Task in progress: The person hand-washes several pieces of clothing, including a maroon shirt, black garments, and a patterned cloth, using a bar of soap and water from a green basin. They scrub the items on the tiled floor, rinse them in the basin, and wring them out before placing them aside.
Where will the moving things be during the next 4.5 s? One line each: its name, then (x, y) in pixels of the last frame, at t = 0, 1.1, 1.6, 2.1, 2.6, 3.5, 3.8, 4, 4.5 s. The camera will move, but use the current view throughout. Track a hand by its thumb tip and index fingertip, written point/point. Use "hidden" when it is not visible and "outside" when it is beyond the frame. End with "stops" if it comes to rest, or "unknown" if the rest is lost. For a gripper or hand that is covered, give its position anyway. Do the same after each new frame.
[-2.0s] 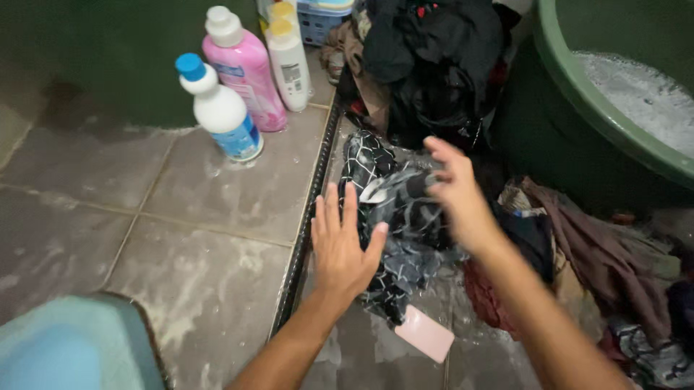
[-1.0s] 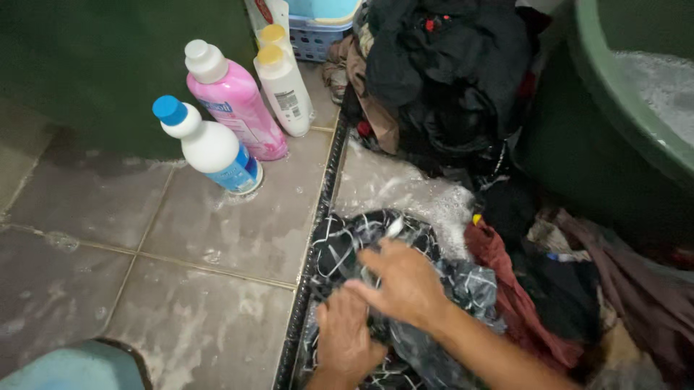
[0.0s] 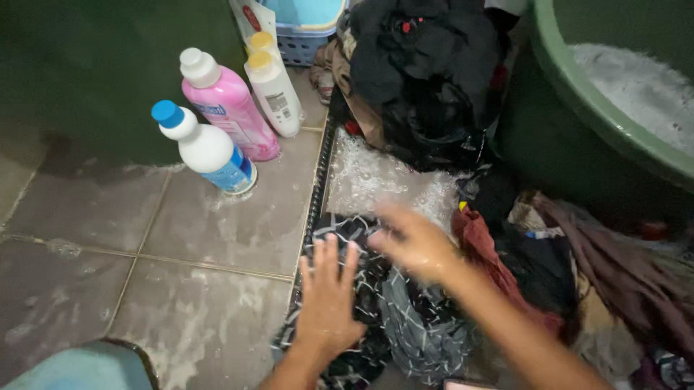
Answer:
black and grey checked garment: (385, 303) (386, 258) (364, 251) (385, 237) (372, 209) (363, 217) (363, 226) (360, 224) (379, 211)
left hand: (357, 311)/(345, 242) (364, 276)/(356, 257) (360, 273)/(350, 267) (406, 283)/(360, 204) (416, 263)/(376, 193) (416, 250)/(392, 193) (410, 227)/(401, 174) (410, 230)/(396, 172) (372, 261)/(357, 207)
right hand: (382, 238)/(387, 208) (407, 218)/(410, 205) (379, 221)/(390, 220) (372, 199)/(389, 181) (478, 121)/(478, 104) (563, 164)/(566, 174) (565, 113)/(551, 144) (559, 24)/(547, 29) (375, 192)/(391, 181)

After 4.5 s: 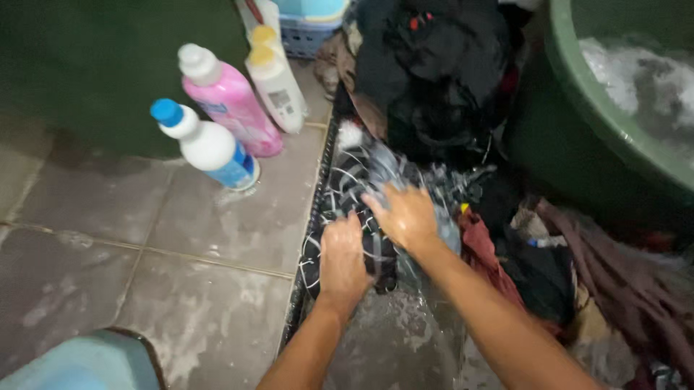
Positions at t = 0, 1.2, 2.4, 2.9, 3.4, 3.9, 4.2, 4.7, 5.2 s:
black and grey checked garment: (374, 222) (381, 242) (365, 285) (367, 263) (374, 250) (363, 247) (377, 241) (369, 253) (370, 268)
left hand: (367, 269)/(353, 217) (368, 231)/(356, 235) (348, 316)/(333, 304) (364, 291)/(332, 272) (366, 278)/(337, 251) (370, 310)/(352, 247) (362, 304)/(354, 250) (360, 289)/(350, 244) (353, 291)/(341, 250)
right hand: (370, 203)/(386, 193) (398, 242)/(414, 220) (382, 259)/(401, 223) (373, 213)/(398, 214) (376, 202)/(403, 168) (365, 245)/(396, 232) (382, 218)/(412, 227) (359, 220)/(371, 202) (361, 267)/(379, 240)

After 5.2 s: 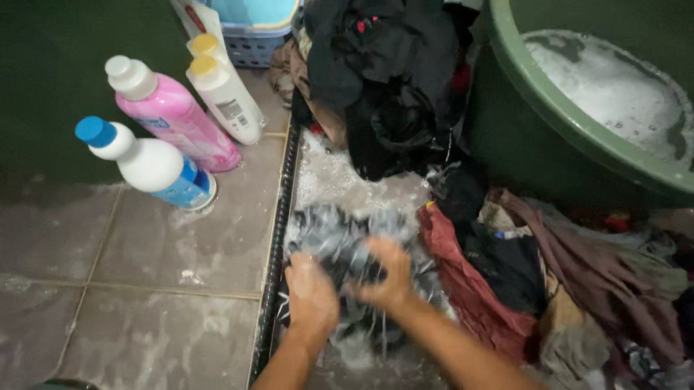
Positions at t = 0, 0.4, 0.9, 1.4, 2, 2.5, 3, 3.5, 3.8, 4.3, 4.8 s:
black and grey checked garment: (352, 271) (370, 236) (356, 257) (350, 257) (364, 248) (363, 247) (361, 224) (356, 266) (370, 275) (376, 261) (360, 249)
left hand: (337, 295)/(322, 253) (330, 261)/(306, 225) (299, 269)/(272, 230) (376, 273)/(352, 237) (370, 316)/(327, 259) (351, 286)/(304, 251) (354, 215)/(333, 200) (384, 322)/(340, 264) (379, 331)/(377, 299) (374, 324)/(377, 288) (350, 285)/(346, 258)
right hand: (342, 271)/(360, 241) (412, 166)/(398, 169) (434, 197)/(437, 170) (374, 238)/(374, 229) (388, 288)/(416, 258) (339, 250)/(354, 203) (358, 167)/(372, 170) (357, 209)/(374, 185) (376, 243)/(393, 218) (374, 194)/(379, 183) (385, 252)/(399, 247)

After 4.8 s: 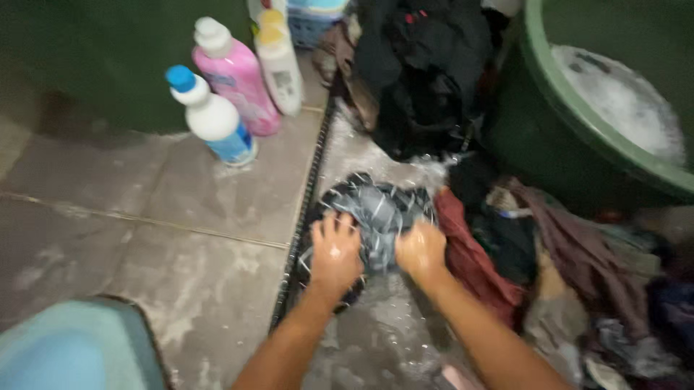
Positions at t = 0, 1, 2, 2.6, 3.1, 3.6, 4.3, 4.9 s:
black and grey checked garment: (367, 227) (361, 219) (365, 206) (364, 203) (369, 197) (376, 220) (370, 225) (373, 225)
left hand: (355, 259)/(353, 234) (374, 252)/(368, 220) (378, 254)/(368, 219) (378, 249)/(366, 218) (371, 248)/(363, 214) (363, 235)/(324, 197) (375, 207)/(347, 193) (354, 224)/(327, 188)
right hand: (389, 233)/(401, 230) (375, 208)/(391, 218) (389, 174)/(403, 182) (387, 171)/(398, 174) (381, 178)/(395, 184) (403, 199)/(412, 172) (389, 177)/(392, 157) (383, 226)/(391, 192)

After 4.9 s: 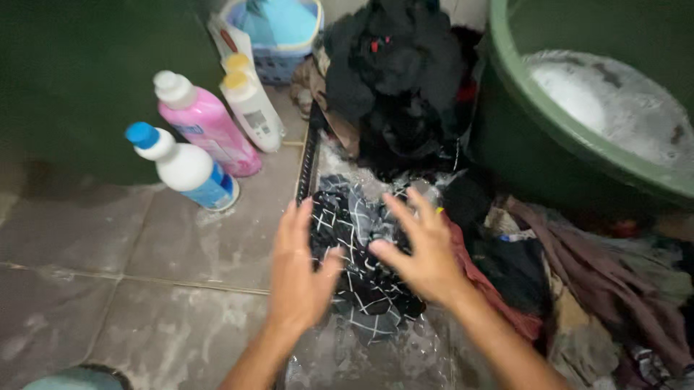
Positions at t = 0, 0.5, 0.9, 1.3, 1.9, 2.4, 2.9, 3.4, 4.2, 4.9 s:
black and grey checked garment: (363, 255) (374, 265) (332, 240) (290, 217) (210, 238) (235, 246) (287, 248) (277, 249) stops
pink scrub brush: outside outside outside outside outside outside outside (399, 275) (356, 221) (438, 304)
left hand: (341, 256)/(306, 218) (353, 204)/(345, 221) (220, 211)/(235, 233) (247, 232)/(167, 192) (90, 233)/(102, 241) outside/(27, 284) (257, 255)/(207, 221) (325, 297)/(318, 276) (326, 328)/(318, 308) (381, 206)/(378, 212)
right hand: (375, 255)/(381, 214) (377, 201)/(388, 212) (395, 101)/(395, 110) (336, 106)/(311, 67) (385, 273)/(398, 225) (402, 111)/(403, 89) (425, 301)/(427, 255) (382, 275)/(412, 237) (391, 176)/(401, 156) (426, 274)/(425, 254)

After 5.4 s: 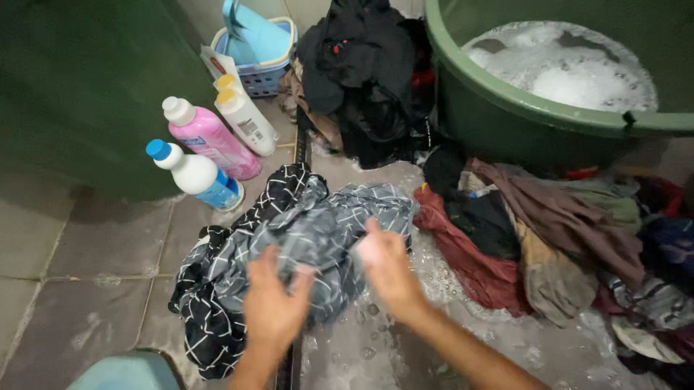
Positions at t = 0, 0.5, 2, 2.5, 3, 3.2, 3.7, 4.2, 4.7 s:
black and grey checked garment: (282, 255) (282, 252) (374, 209) (371, 251) (367, 237) (376, 236) (372, 225) (370, 216) (327, 246)
pink scrub brush: (367, 251) (375, 248) (443, 293) (443, 293) (443, 293) (443, 293) (443, 293) (443, 293) (385, 191)
left hand: (315, 275)/(278, 240) (311, 281)/(303, 250) (370, 242)/(343, 204) (363, 275)/(330, 240) (382, 295)/(358, 253) (388, 288)/(364, 245) (387, 281)/(365, 241) (321, 267)/(313, 244) (339, 284)/(315, 240)
right hand: (367, 262)/(370, 223) (381, 255)/(377, 230) (390, 233)/(396, 191) (397, 264)/(430, 218) (360, 213)/(376, 212) (368, 190)/(389, 192) (379, 210)/(391, 199) (445, 138)/(435, 146) (377, 216)/(388, 210)

